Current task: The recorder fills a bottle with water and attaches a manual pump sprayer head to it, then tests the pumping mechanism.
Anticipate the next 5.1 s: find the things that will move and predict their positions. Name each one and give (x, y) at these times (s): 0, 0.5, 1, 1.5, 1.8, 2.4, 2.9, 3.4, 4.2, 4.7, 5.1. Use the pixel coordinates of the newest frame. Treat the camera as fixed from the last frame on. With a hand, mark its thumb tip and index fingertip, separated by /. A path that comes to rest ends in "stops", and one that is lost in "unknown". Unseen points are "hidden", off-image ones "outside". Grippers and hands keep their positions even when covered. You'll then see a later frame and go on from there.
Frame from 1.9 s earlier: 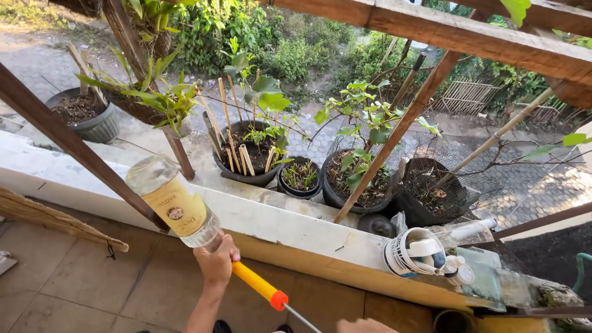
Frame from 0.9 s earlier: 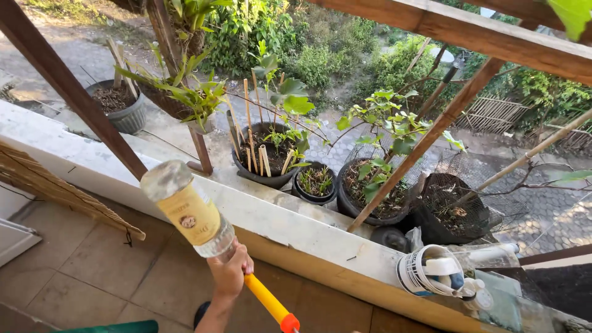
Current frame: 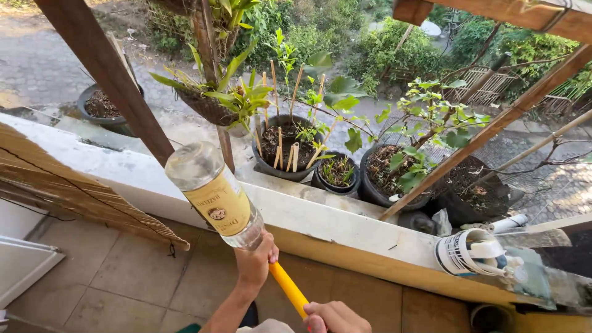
clear bottle with yellow label and yellow-orange pump sprayer: (225, 209) (195, 218) (219, 204) (217, 195) (210, 174) (206, 161) (201, 142) (202, 149) (200, 164) (200, 158) (201, 157)
left hand: (269, 236)/(266, 240) (260, 225)/(257, 224) (245, 219)/(224, 183) (242, 203)/(218, 177) (232, 180)/(210, 157) (226, 164)/(207, 143) (222, 146)/(211, 135) (220, 150)/(207, 140) (216, 165)/(206, 157) (219, 159)/(210, 152) (223, 161)/(212, 152)
right hand: (312, 309)/(310, 309) (305, 272)/(288, 259) (287, 221)/(281, 221) (282, 207)/(275, 206) (274, 187)/(266, 189) (266, 179)/(258, 181) (261, 164)/(252, 166) (263, 167)/(252, 172) (263, 167)/(256, 179) stops

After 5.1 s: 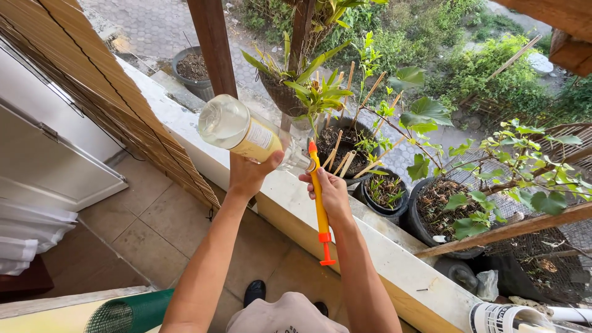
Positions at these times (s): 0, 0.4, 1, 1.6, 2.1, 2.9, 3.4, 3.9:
clear bottle with yellow label and yellow-orange pump sprayer: (262, 142) (262, 145) (266, 162) (273, 163) (330, 173) (388, 184) (404, 175) (406, 178)
left hand: (282, 154)/(274, 141) (281, 159)/(273, 145) (282, 178)/(275, 163) (292, 178)/(287, 153) (342, 196)/(345, 173) (411, 209)/(410, 192) (432, 198)/(428, 182) (433, 200)/(431, 187)
right hand: (320, 168)/(306, 173) (318, 173)/(304, 178) (307, 194)/(299, 193) (321, 199)/(313, 199) (364, 225)/(354, 222) (409, 234)/(397, 231) (423, 223)/(411, 222) (419, 227)/(407, 227)

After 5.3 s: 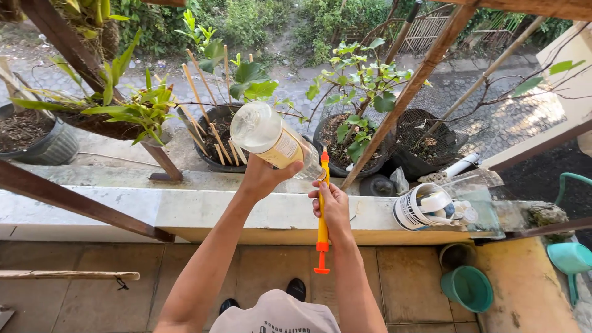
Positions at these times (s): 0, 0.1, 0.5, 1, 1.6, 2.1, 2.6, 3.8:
clear bottle with yellow label and yellow-orange pump sprayer: (284, 150) (288, 149) (264, 152) (175, 169) (49, 223) (74, 183) (82, 174) (73, 169)
left hand: (301, 166)/(297, 146) (306, 165)/(303, 147) (280, 166)/(274, 148) (191, 182)/(179, 167) (52, 231)/(40, 219) (75, 191)/(59, 176) (91, 178)/(73, 165) (70, 177)/(58, 163)
right hand: (323, 183)/(313, 185) (326, 183)/(316, 185) (303, 182)/(294, 185) (233, 187)/(226, 194) (138, 217)/(133, 225) (151, 197)/(147, 204) (160, 189)/(156, 197) (150, 187)/(145, 195)

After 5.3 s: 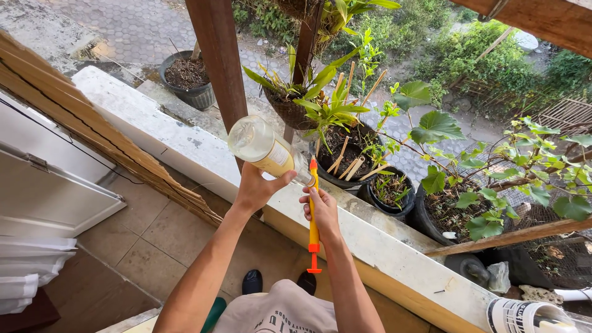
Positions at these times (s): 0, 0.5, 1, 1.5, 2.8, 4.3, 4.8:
clear bottle with yellow label and yellow-orange pump sprayer: (277, 158) (278, 158) (292, 159) (342, 169) (359, 196) (340, 212) (335, 210)
left hand: (293, 174)/(288, 159) (296, 174)/(290, 161) (309, 176)/(305, 164) (358, 191)/(355, 178) (371, 221)/(372, 206) (342, 243)/(346, 226) (337, 239)/(341, 222)
right hand: (313, 188)/(304, 191) (314, 189)/(306, 192) (326, 192)/(316, 193) (372, 211)/(362, 209) (371, 243)/(361, 241) (350, 261)/(341, 256) (345, 257)/(336, 252)

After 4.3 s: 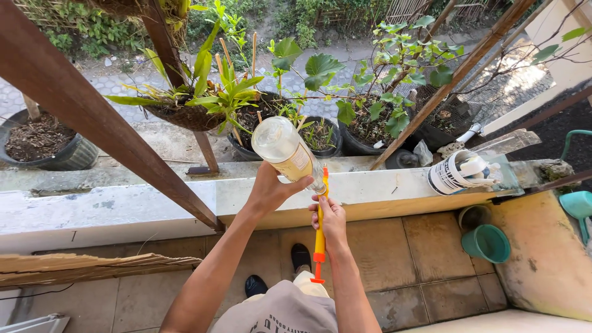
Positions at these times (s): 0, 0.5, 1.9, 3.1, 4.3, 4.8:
clear bottle with yellow label and yellow-orange pump sprayer: (294, 162) (289, 162) (296, 170) (261, 207) (283, 176) (280, 155)
left hand: (311, 181)/(306, 167) (305, 180)/(300, 165) (314, 189)/(307, 175) (321, 214)/(299, 192) (319, 203)/(315, 205) (306, 190)/(303, 193)
right hand: (323, 197)/(314, 199) (318, 197)/(308, 198) (326, 200)/(316, 201) (390, 256)/(389, 268) (414, 279)/(412, 295) (439, 281)/(437, 297)

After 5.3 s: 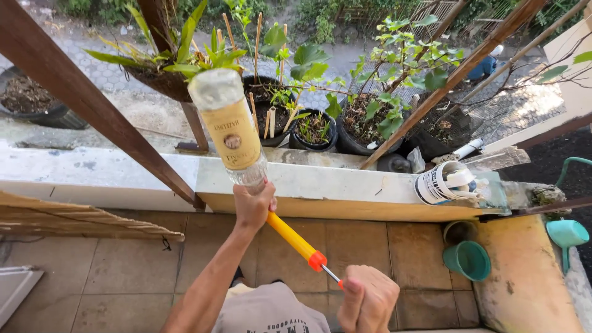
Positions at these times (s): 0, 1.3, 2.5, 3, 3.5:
clear bottle with yellow label and yellow-orange pump sprayer: (235, 139) (220, 129) (234, 129) (225, 125) (218, 133)
left hand: (273, 182)/(268, 184) (256, 173)/(251, 173) (258, 168)/(254, 170) (249, 169)/(247, 171) (254, 176)/(252, 179)
right hand: (353, 273)/(350, 288) (288, 254)/(290, 262) (287, 232)/(288, 244) unknown

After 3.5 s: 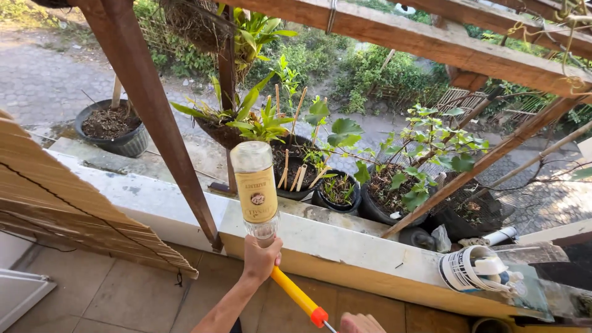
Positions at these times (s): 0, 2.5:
clear bottle with yellow label and yellow-orange pump sprayer: (257, 196) (246, 189)
left hand: (281, 240)/(279, 243) (276, 234)/(271, 233)

